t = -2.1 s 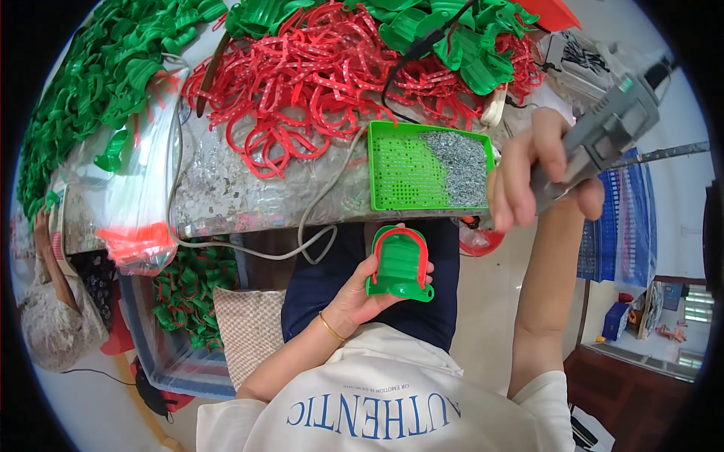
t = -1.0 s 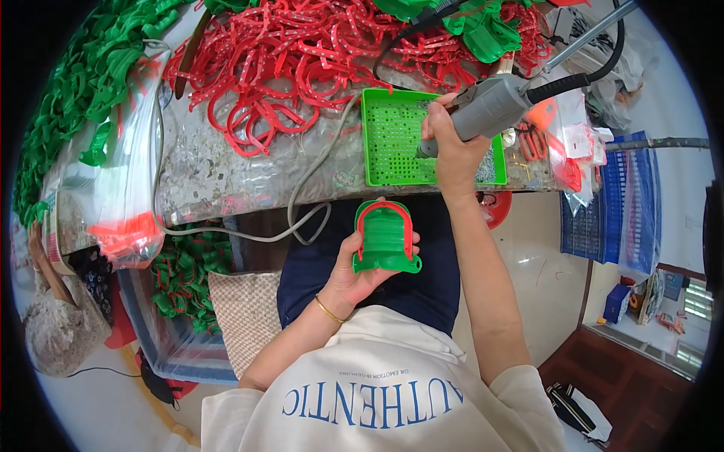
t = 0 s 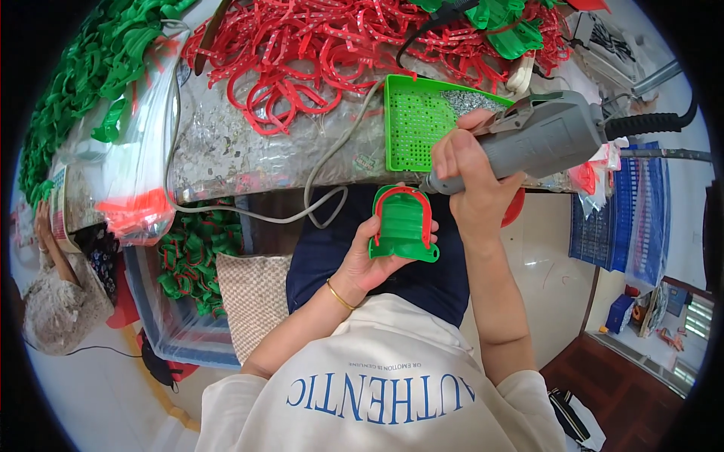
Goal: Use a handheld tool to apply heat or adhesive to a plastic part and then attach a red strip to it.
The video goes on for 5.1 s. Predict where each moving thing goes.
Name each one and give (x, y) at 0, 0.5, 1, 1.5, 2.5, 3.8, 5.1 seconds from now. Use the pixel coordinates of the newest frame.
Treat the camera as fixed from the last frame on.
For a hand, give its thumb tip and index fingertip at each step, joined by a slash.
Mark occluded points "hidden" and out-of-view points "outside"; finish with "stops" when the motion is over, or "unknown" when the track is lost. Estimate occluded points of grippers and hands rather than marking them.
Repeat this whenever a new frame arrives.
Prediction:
gray electric screwdriver: (526, 140) (511, 144) (516, 159) (523, 109) (508, 105) (530, 190) (590, 156)
right hand: (454, 131)/(461, 116) (440, 135)/(446, 123) (442, 146)/(449, 134) (469, 96)/(478, 86) (459, 94)/(467, 91) (463, 184)/(467, 167) (522, 136)/(524, 115)

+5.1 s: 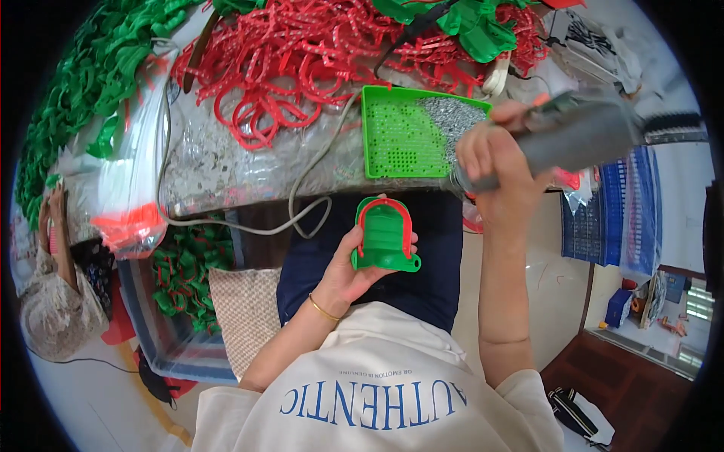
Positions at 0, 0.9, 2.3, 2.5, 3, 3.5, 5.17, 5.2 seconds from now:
gray electric screwdriver: (560, 140) (484, 108) (449, 186) (448, 199) (553, 94) (527, 13) outside outside
green plastic jaw with red strip: (385, 235) (377, 226) (376, 237) (375, 237) (322, 239) (200, 289) hidden hidden
left hand: (357, 223)/(391, 206) (345, 214)/(379, 195) (353, 212)/(394, 207) (352, 212)/(390, 207) (283, 225)/(343, 217) (186, 298)/(198, 276) (286, 216)/(342, 204) (282, 215)/(338, 204)
right hand: (490, 127)/(491, 108) (439, 105)/(446, 100) (374, 191)/(381, 175) (374, 201)/(381, 185) (537, 72)/(521, 52) (567, 52)/(541, 35) (352, 173)/(344, 163) (341, 155)/(336, 143)

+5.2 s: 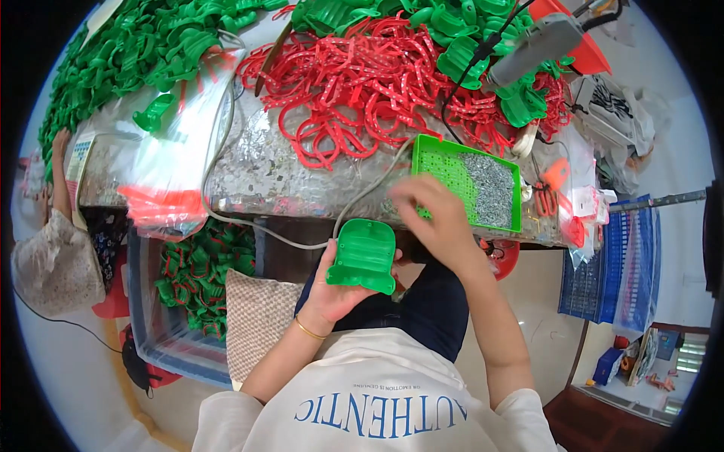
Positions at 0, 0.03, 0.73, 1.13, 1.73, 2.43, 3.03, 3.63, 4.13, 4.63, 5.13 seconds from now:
gray electric screwdriver: (534, 51) (534, 51) (534, 51) (534, 51) (534, 51) (534, 51) (534, 51) (534, 51) (534, 51) (580, 134) (539, 165)
green plastic jaw piece: (363, 257) (362, 257) (366, 249) (386, 253) (406, 243) (406, 247) (409, 250) (406, 252) (411, 266) (427, 271) (425, 264)
red U-shaped strip: hidden hidden (390, 147) (391, 225) (408, 218) (416, 234) (411, 226) (406, 228) (413, 243) (429, 246) (428, 242)
left hand: (331, 237)/(382, 236) (327, 236)/(378, 235) (333, 231)/(382, 233) (349, 227)/(399, 230) (372, 236)/(407, 224) (393, 255)/(394, 211) (403, 259)/(393, 211) (404, 262)/(394, 213) (388, 259)/(417, 230) (410, 260)/(434, 243) (405, 251)/(438, 249)
right hand: (400, 211)/(395, 201) (393, 193)/(390, 182) (419, 133)/(416, 131) (390, 218)/(386, 209) (430, 229)/(429, 215) (429, 234)/(427, 229) (428, 233)/(428, 228) (426, 238)/(428, 231) (548, 145)/(564, 133) (583, 164)/(547, 118) (493, 157)/(501, 148)

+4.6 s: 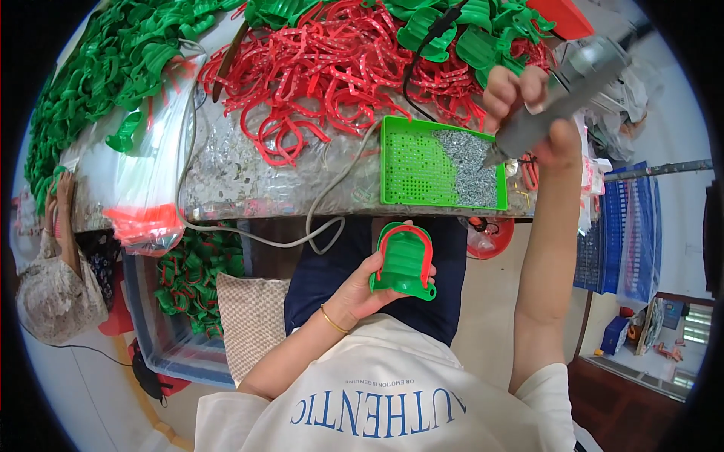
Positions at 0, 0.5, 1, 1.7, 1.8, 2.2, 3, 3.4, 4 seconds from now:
gray electric screwdriver: (559, 99) (516, 139) (492, 143) (516, 154) (517, 164) (501, 175) (491, 193) (481, 144) (466, 148)
green plastic jaw piece: (404, 261) (403, 253) (399, 251) (400, 248) (401, 248) (403, 251) (399, 254) (392, 251) hidden
red U-shaped strip: (405, 235) (405, 230) (401, 229) (400, 224) (402, 224) (403, 227) (399, 228) (392, 225) hidden
left hand: (382, 253)/(412, 229) (379, 242)/(418, 235) (376, 242)/(409, 229) (375, 236)/(416, 235) (375, 236)/(417, 234) (376, 238)/(419, 235) (373, 238)/(412, 235) (368, 239)/(407, 235) unknown
right hand: (566, 135)/(518, 84) (464, 134)/(473, 123) (450, 140)/(457, 132) (468, 143)/(474, 130) (460, 157)/(466, 141) (439, 168)/(447, 154) (435, 182)/(443, 169) (429, 144)/(436, 131) (420, 148)/(429, 137)

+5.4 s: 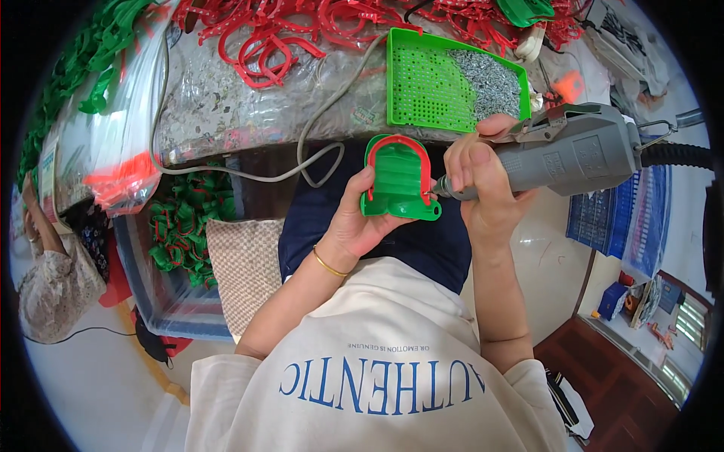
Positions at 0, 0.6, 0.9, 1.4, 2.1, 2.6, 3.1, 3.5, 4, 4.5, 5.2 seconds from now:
gray electric screwdriver: (547, 156) (520, 157) (502, 161) outside (483, 36) (469, 30) (438, 102) (434, 124) (432, 132) (432, 140) hidden
green plastic jaw piece: (399, 179) (397, 178) (395, 180) (396, 184) (388, 178) (388, 178) (388, 183) (385, 184) (381, 185) (379, 184) (198, 230)
red U-shaped strip: (399, 148) (396, 145) (395, 146) (396, 155) (390, 150) (389, 150) (380, 148) (378, 149) (376, 151) (377, 151) (189, 216)
left hand: (367, 162)/(415, 160) (363, 162)/(407, 156) (358, 163)/(405, 157) (367, 171)/(414, 168) (352, 161)/(405, 157) (352, 158)/(399, 150) (359, 156)/(406, 152) unknown
right hand: (472, 142)/(479, 118) (468, 144)/(477, 124) (465, 153)/(477, 133) (491, 99)/(496, 66) (431, 54)/(441, 45) (440, 52)/(449, 40) (406, 119)/(417, 88) (401, 127)/(412, 99) (393, 136)/(406, 118) (384, 143)/(399, 121) (583, 11)/(582, 4)

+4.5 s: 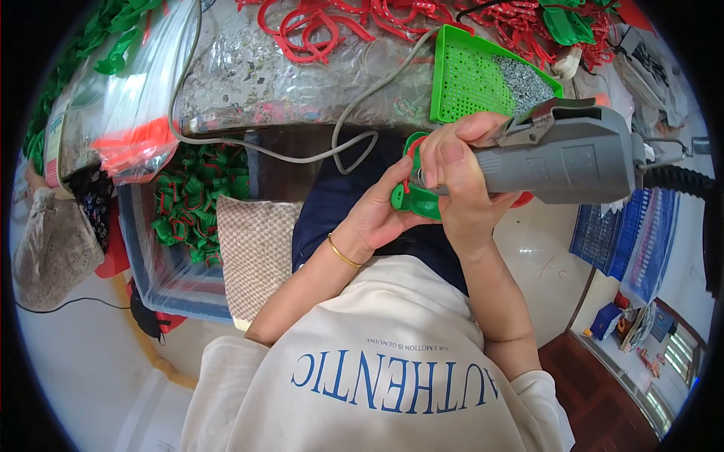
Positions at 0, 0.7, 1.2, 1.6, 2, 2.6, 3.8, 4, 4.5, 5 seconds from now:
green plastic jaw piece: (415, 181) (209, 207) hidden hidden hidden hidden hidden hidden hidden hidden
red U-shaped strip: (416, 147) (201, 191) hidden hidden hidden hidden hidden hidden hidden hidden
green plastic jaw piece: hidden hidden hidden hidden outside (264, 7) (326, 142) (309, 139) (285, 123) (290, 122)
green plastic jaw piece: hidden hidden hidden hidden outside (262, 23) (244, 52) stops
red U-shaped strip: hidden hidden hidden hidden hidden hidden hidden hidden (355, 13) (394, 11)
left hand: (403, 155)/(435, 154) (180, 210)/(205, 191) (278, 89)/(287, 77) outside outside (240, 63)/(233, 44) (259, 135)/(328, 110) (254, 127)/(325, 102) (237, 120)/(290, 94) (242, 119)/(295, 93)
right hand: (443, 141)/(462, 122) (633, 51)/(631, 42) (619, 48)/(622, 36) (610, 122)/(621, 105) (561, 158)/(569, 141) (452, 124)/(456, 100) (327, 102)/(331, 95) (342, 39)/(348, 28) (355, 23)/(367, 5) outside

